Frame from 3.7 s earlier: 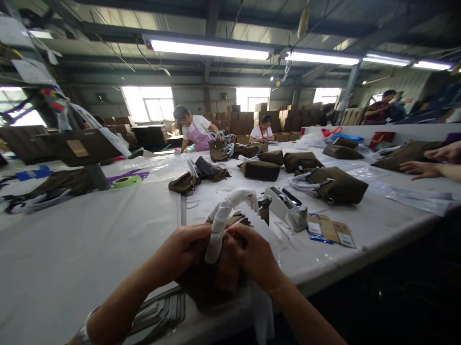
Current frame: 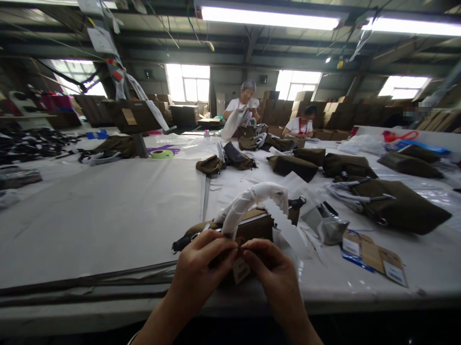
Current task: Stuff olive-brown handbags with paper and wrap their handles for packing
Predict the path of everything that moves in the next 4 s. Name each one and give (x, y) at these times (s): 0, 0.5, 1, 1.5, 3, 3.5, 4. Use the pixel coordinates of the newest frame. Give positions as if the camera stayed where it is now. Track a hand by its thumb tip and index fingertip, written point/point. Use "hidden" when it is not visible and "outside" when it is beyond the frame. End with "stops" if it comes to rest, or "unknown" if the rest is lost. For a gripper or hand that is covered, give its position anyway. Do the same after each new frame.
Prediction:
olive-brown handbag with wrapped handles: (241, 240) (234, 239) (233, 239) (236, 238) hidden hidden (244, 257)

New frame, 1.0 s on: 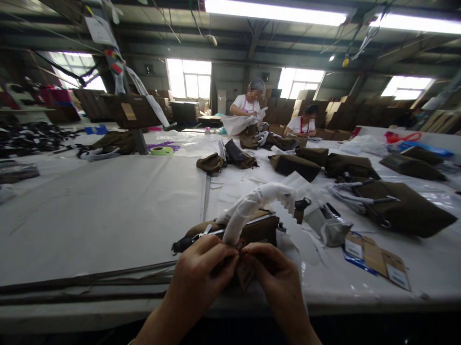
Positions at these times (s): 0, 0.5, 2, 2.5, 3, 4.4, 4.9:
olive-brown handbag with wrapped handles: (236, 241) (239, 240) hidden hidden (247, 259) (343, 173) (343, 173)

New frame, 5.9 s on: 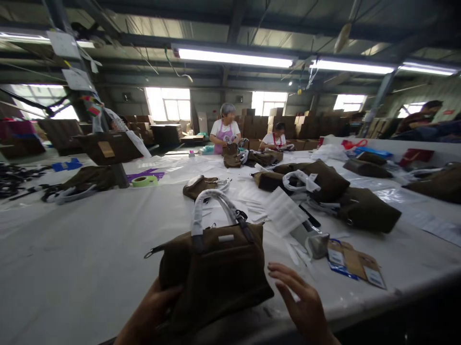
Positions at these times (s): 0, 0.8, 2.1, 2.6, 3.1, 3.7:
olive-brown handbag with wrapped handles: (215, 273) (230, 284) (259, 287) (261, 280) (256, 287) (246, 284)
left hand: (186, 279)/(189, 268) (174, 256)/(171, 232) (249, 291)/(255, 287) (264, 269)/(250, 276) (260, 284)/(267, 288) (174, 233)/(176, 230)
right hand: (277, 276)/(269, 268) (271, 249)/(266, 242) (283, 344)/(271, 334) (277, 297)/(272, 309) (279, 296)/(270, 299) (287, 287)/(274, 286)

